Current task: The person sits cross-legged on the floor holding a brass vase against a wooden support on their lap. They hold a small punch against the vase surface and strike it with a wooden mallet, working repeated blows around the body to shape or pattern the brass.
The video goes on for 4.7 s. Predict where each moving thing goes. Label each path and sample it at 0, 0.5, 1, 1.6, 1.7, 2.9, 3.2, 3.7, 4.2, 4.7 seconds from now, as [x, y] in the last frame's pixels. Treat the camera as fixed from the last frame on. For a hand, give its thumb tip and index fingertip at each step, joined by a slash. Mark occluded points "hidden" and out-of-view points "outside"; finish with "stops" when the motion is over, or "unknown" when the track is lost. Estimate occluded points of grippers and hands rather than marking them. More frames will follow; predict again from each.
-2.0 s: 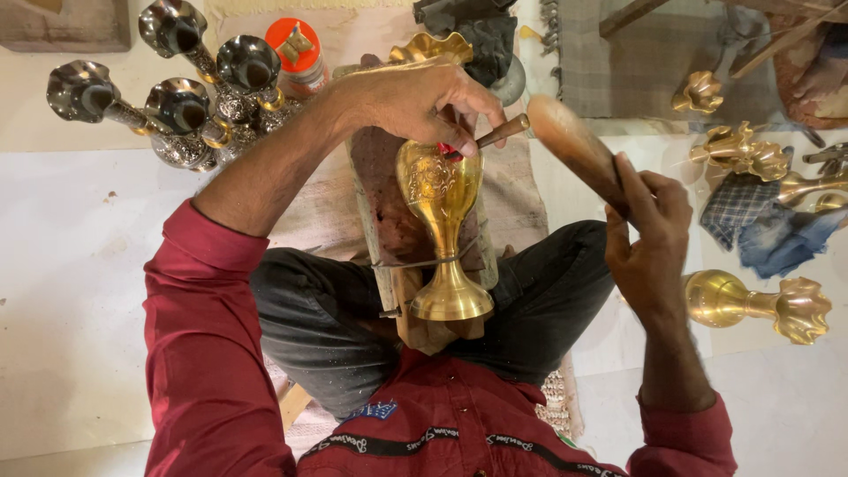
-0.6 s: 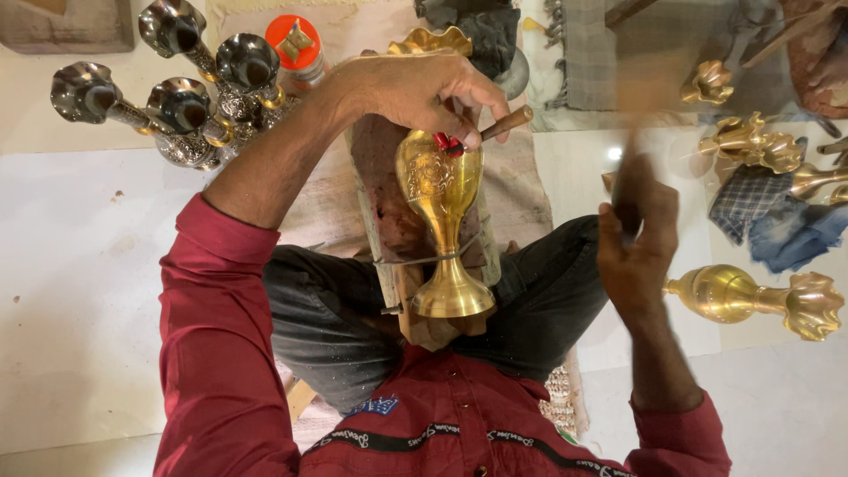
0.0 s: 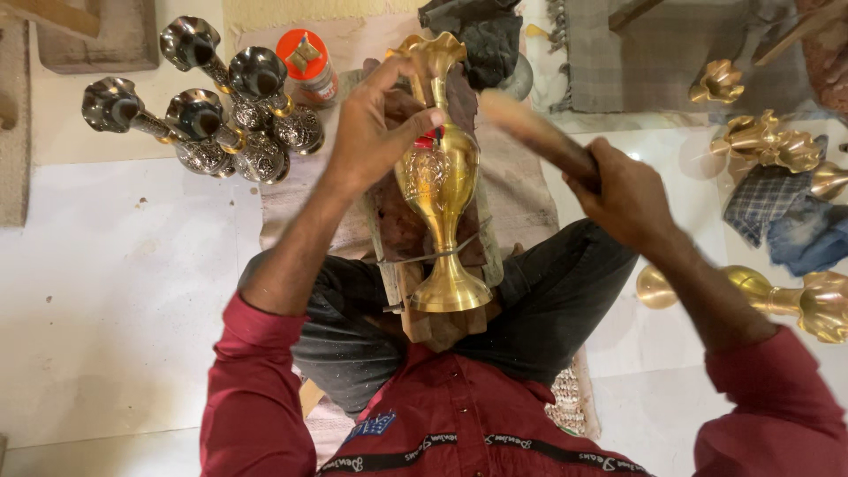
flat wooden mallet: [546, 139] [536, 70] [451, 34] [459, 17] [466, 32] [508, 42] [531, 35] [514, 152] [517, 176] [518, 148]
small metal punch: [423, 103] [415, 99] [418, 102] [426, 99] [425, 96] [465, 86] [465, 85] [458, 124] [478, 161] [478, 159]
left hand: [439, 115]/[430, 82] [437, 120]/[413, 82] [436, 121]/[411, 73] [443, 121]/[425, 81] [437, 114]/[425, 75] [471, 121]/[482, 74] [476, 119]/[490, 75] [462, 143]/[475, 100] [464, 184]/[490, 138] [467, 185]/[490, 135]
right hand: [569, 181]/[586, 166] [591, 76]/[584, 63] [488, 28]/[500, 22] [517, 45]/[518, 23] [535, 54]/[523, 12] [519, 84]/[528, 61] [514, 78]/[524, 70] [525, 204]/[543, 176] [522, 226]/[541, 190] [544, 185]/[553, 164]

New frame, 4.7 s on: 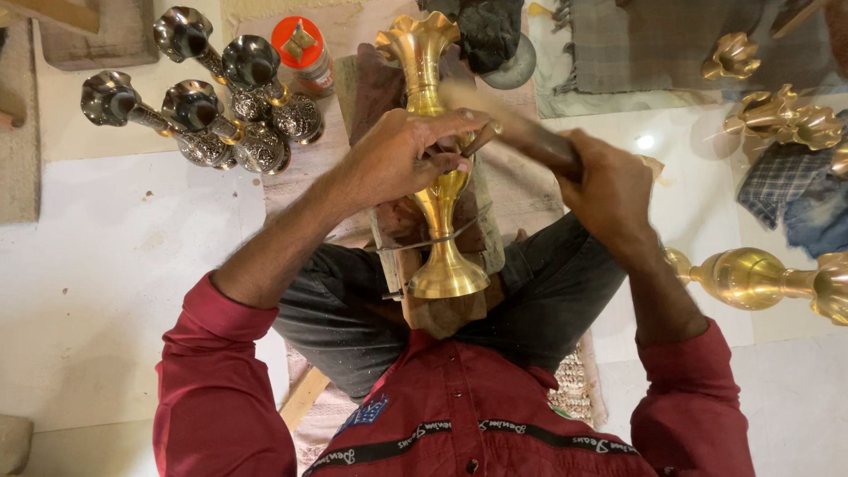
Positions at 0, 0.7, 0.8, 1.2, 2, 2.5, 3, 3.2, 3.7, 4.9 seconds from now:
flat wooden mallet: [519, 131] [533, 94] [544, 98] [519, 119] [517, 154] [609, 78] [588, 96] [665, 94] [696, 104] [512, 167]
small metal punch: [476, 143] [482, 144] [482, 145] [481, 148] [490, 143] [495, 142] [499, 144] [500, 146] [502, 148] [500, 141]
left hand: [466, 170]/[487, 117] [467, 170]/[492, 122] [471, 172]/[495, 121] [463, 174]/[492, 126] [476, 166]/[504, 120] [479, 166]/[513, 121] [476, 169]/[510, 121] [484, 168]/[520, 120] [486, 173]/[523, 129] [479, 163]/[513, 117]
right hand: [547, 168]/[555, 147] [544, 142]/[553, 130] [544, 142]/[556, 130] [548, 148]/[560, 133] [531, 185]/[547, 167] [547, 144]/[558, 135] [547, 146]/[559, 142] [553, 149]/[565, 144] [557, 152]/[571, 148] [506, 198]/[528, 182]

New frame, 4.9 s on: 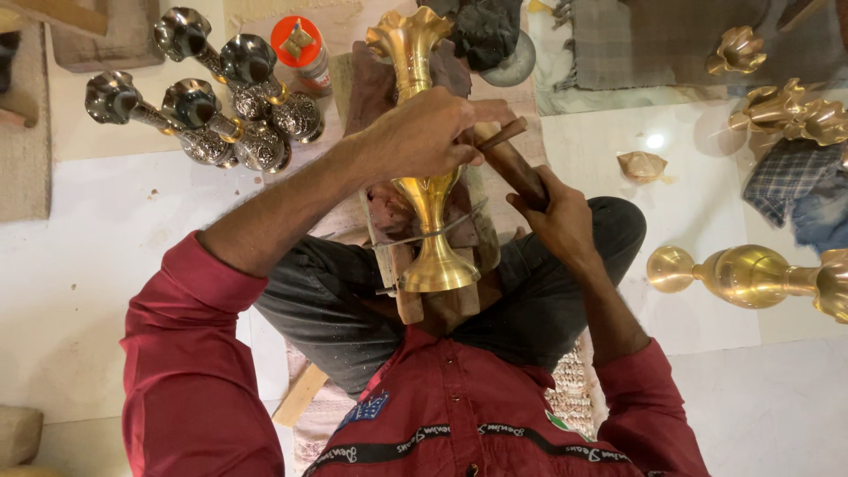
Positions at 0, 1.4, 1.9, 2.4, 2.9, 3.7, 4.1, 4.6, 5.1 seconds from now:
flat wooden mallet: [510, 164] [669, 106] [651, 112] [630, 121] [505, 162] [490, 102] [486, 98] [351, 150] [422, 103]
small metal punch: [496, 138] [504, 144] [502, 148] [501, 151] [451, 92] [381, 164] [383, 170] [389, 180] [392, 172]
left hand: [475, 160]/[508, 114] [484, 165]/[523, 122] [484, 168]/[525, 124] [483, 168]/[523, 132] [453, 115]/[462, 63] [403, 164]/[365, 152] [407, 169]/[371, 160] [415, 172]/[393, 164] [416, 172]/[394, 157]
right hand: [504, 196]/[526, 179] [546, 150]/[560, 145] [545, 158]/[556, 153] [546, 162]/[558, 158] [509, 203]/[525, 188] [546, 152]/[532, 96] [539, 94]/[475, 79] [427, 132]/[343, 125] [499, 97]/[425, 79]

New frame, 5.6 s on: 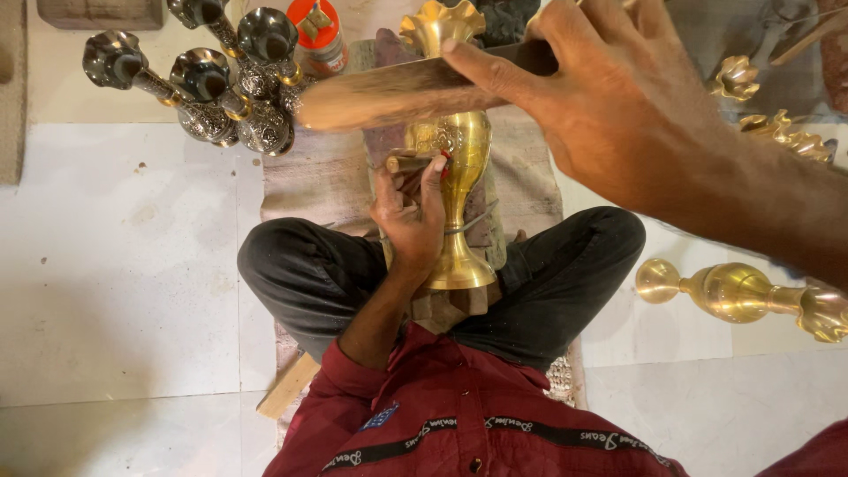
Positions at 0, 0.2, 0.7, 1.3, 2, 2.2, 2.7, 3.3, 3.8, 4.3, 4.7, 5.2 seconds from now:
flat wooden mallet: [444, 85] [477, 103] [445, 119] [497, 96] [525, 99] [525, 100] [419, 101] [542, 95] [528, 97] stops
small metal punch: [409, 160] [414, 166] [414, 167] [413, 162] [417, 150] [418, 154] [421, 149] [431, 138] [424, 151] [425, 147] [426, 146] [429, 134]
left hand: [436, 165]/[421, 155] [437, 166]/[416, 151] [437, 163]/[419, 150] [435, 163]/[417, 147] [439, 160]/[416, 134] [438, 160]/[416, 136] [441, 160]/[432, 145] [444, 158]/[420, 121] [444, 159]/[420, 125] [446, 157]/[423, 119] [447, 156]/[428, 114] [446, 155]/[427, 110]
right hand: [539, 91]/[467, 64] [526, 109]/[447, 86] [529, 117]/[459, 93] [529, 115]/[461, 85] [590, 96]/[520, 74] [573, 104]/[510, 77] [545, 124]/[483, 90] [602, 106]/[539, 75] [590, 102]/[530, 74] [600, 111]/[550, 75] [595, 110]/[548, 80] [589, 110]/[555, 71]

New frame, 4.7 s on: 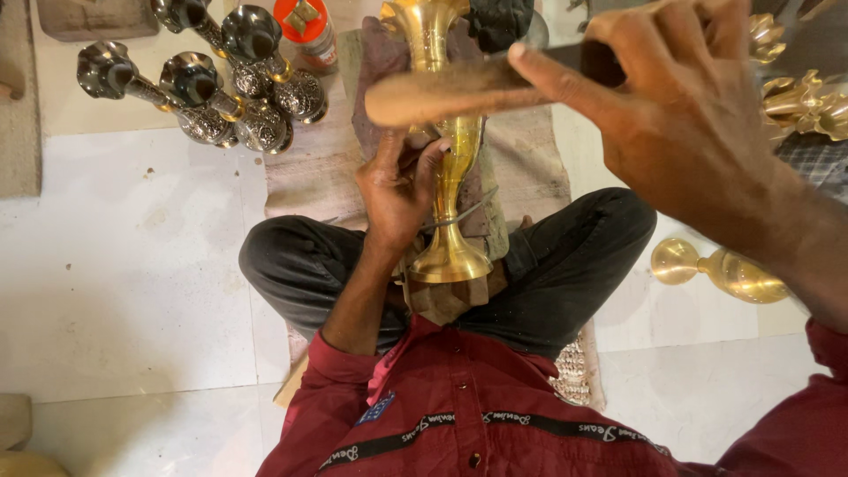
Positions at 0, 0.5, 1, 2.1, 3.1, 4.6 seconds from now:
flat wooden mallet: [517, 77] [516, 73] [536, 72] [458, 76] [551, 93] [541, 87]
small metal punch: [419, 135] [422, 123] [424, 112] [422, 129] [440, 116] [441, 122]
left hand: [441, 144]/[419, 102] [441, 143]/[417, 98] [440, 139]/[422, 96] [441, 145]/[422, 120] [448, 139]/[435, 91] [452, 144]/[444, 103]
right hand: [587, 87]/[533, 58] [581, 87]/[540, 48] [603, 106]/[560, 64] [565, 95]/[503, 65] [596, 103]/[552, 68] [597, 113]/[578, 65]

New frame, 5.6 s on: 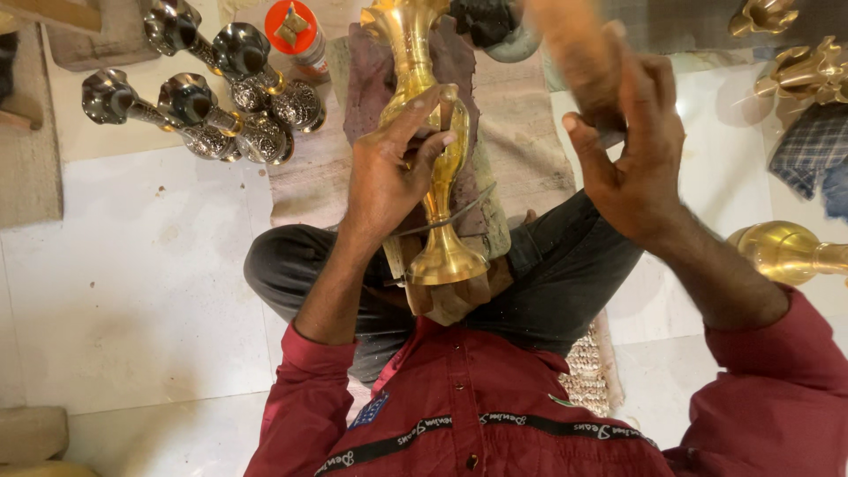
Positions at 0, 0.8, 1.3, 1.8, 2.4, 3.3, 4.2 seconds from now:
flat wooden mallet: [583, 60] [523, 98] [494, 90] [503, 109] [490, 87] [517, 45] [479, 86]
small metal punch: [445, 111] [428, 120] [432, 131] [427, 118] [453, 123] stops
left hand: [445, 142]/[440, 87] [439, 139]/[418, 100] [446, 138]/[431, 112] [439, 137]/[420, 100] [455, 144]/[448, 102] stops
right hand: [570, 114]/[582, 56] [568, 116]/[528, 78] [559, 115]/[520, 78] [553, 144]/[543, 91] [556, 115]/[565, 95] [534, 91]/[543, 69] [538, 91]/[546, 71]

